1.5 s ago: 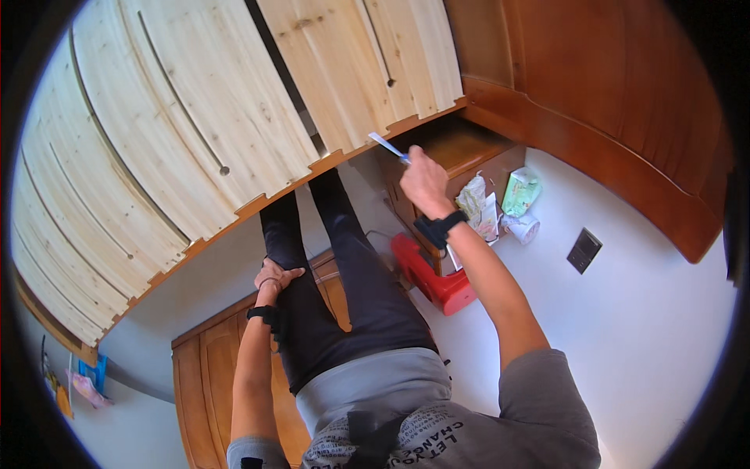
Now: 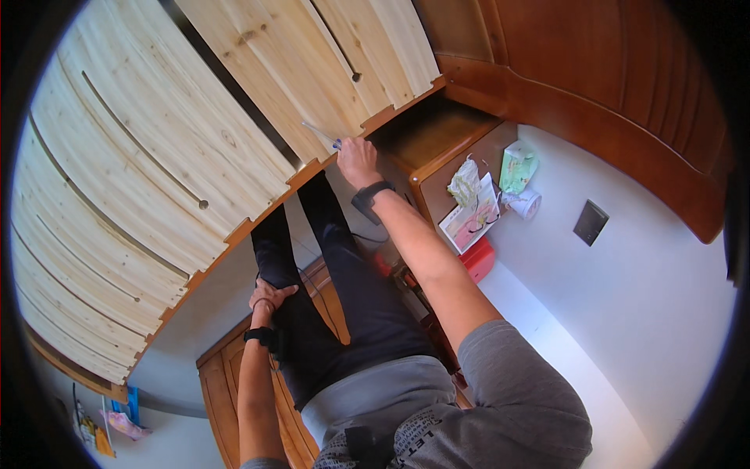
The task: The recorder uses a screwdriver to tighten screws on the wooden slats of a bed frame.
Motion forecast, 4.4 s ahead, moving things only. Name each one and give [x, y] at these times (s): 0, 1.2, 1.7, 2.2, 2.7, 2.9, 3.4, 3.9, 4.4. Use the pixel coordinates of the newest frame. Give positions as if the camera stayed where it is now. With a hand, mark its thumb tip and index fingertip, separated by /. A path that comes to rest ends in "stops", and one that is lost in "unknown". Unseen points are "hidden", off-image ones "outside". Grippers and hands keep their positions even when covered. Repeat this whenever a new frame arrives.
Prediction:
blue-handled screwdriver: [330, 141] [341, 132] [332, 167] [358, 136] [331, 166] [330, 167] [356, 136] [328, 164] [337, 135]

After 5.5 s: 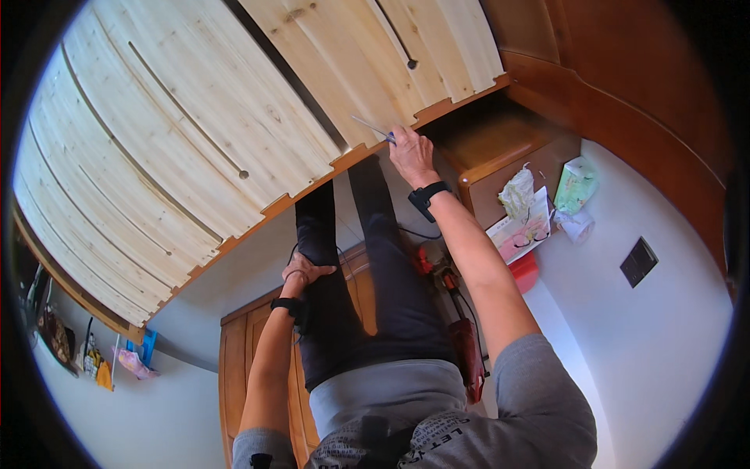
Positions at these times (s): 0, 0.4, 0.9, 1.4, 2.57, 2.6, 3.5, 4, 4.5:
blue-handled screwdriver: [384, 134] [390, 138] [463, 195] [543, 193] [380, 181] [373, 188] [275, 330] [211, 370] [180, 368]
left hand: [333, 269]/[299, 258] [334, 270]/[299, 258] [329, 270]/[299, 260] [330, 267]/[299, 256] [291, 297]/[289, 295] [293, 298]/[291, 296] [293, 321]/[296, 316] [297, 344]/[303, 339] [287, 349]/[293, 342]
right hand: [394, 140]/[398, 137] [406, 145]/[405, 140] [456, 196]/[460, 201] [534, 192]/[534, 198] [403, 218]/[403, 192] [389, 226]/[388, 194] [289, 346]/[292, 322] [217, 378]/[216, 363] [185, 374]/[180, 362]

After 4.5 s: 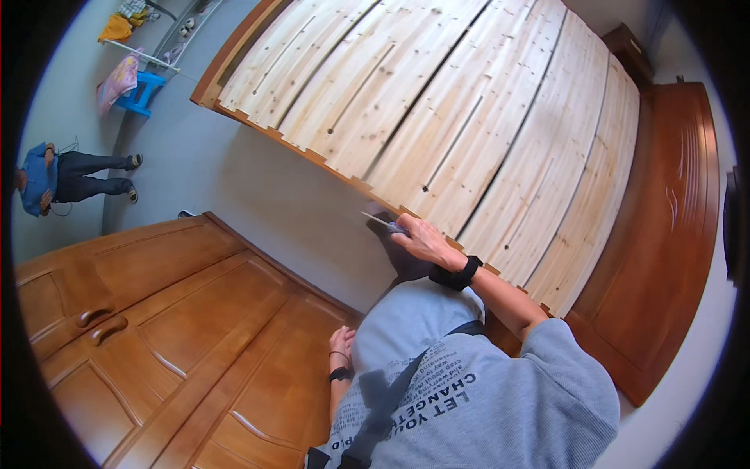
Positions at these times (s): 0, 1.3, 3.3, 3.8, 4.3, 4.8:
blue-handled screwdriver: [390, 225] [196, 139] outside outside outside outside
left hand: [343, 326]/[346, 327] [180, 235]/[188, 241] unknown
right hand: [397, 236]/[401, 227] [195, 141]/[204, 138] [212, 1]/[216, 4] outside outside outside

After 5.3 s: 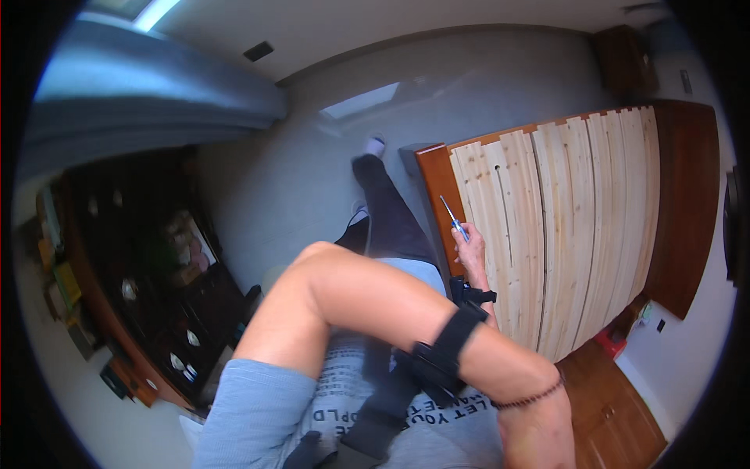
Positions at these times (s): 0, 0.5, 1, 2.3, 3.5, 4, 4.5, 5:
blue-handled screwdriver: [457, 224] [442, 205] [428, 174] [596, 133] [643, 119] [642, 113] stops
right hand: [454, 231]/[457, 229] [443, 207]/[443, 214] [427, 174]/[423, 183] [598, 132]/[591, 136] [645, 118]/[640, 120] [645, 114]/[640, 116] stops

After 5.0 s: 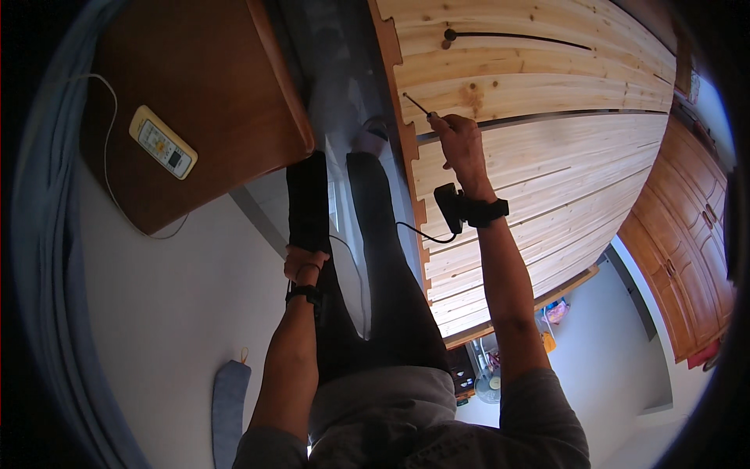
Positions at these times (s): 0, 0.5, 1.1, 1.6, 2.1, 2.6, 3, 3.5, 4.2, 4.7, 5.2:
blue-handled screwdriver: [428, 114] [425, 105] [421, 105] [415, 107] [416, 105] [421, 110] [426, 113] [419, 103] [417, 108] [406, 101] [413, 105]
right hand: [433, 117]/[438, 134] [429, 101]/[420, 110] [421, 114]/[426, 111] [417, 116]/[424, 113] [418, 100]/[430, 122] [417, 127]/[413, 123] [422, 114]/[423, 114] [433, 126]/[434, 123] [420, 107]/[418, 129] [413, 122]/[417, 114] [417, 105]/[414, 119]

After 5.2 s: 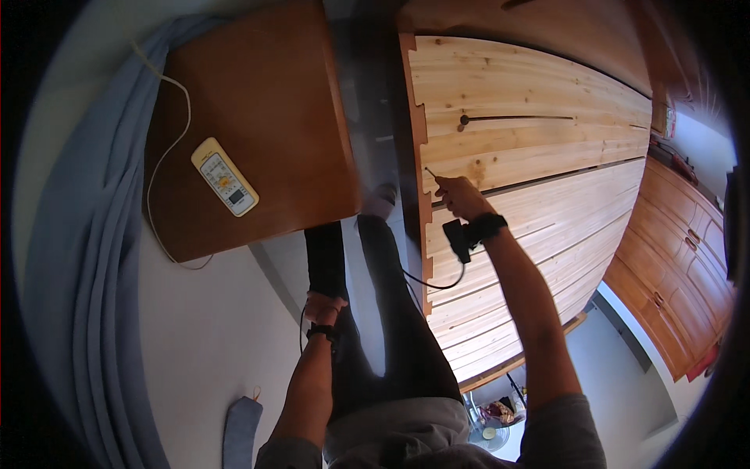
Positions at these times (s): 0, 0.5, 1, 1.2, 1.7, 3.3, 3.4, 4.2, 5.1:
right hand: [440, 177]/[436, 188] [440, 191]/[443, 187] [442, 187]/[442, 195] [440, 191]/[442, 187] [449, 178]/[446, 192] [452, 185]/[456, 187] [449, 183]/[455, 187] [448, 186]/[453, 183] [451, 180]/[453, 180]

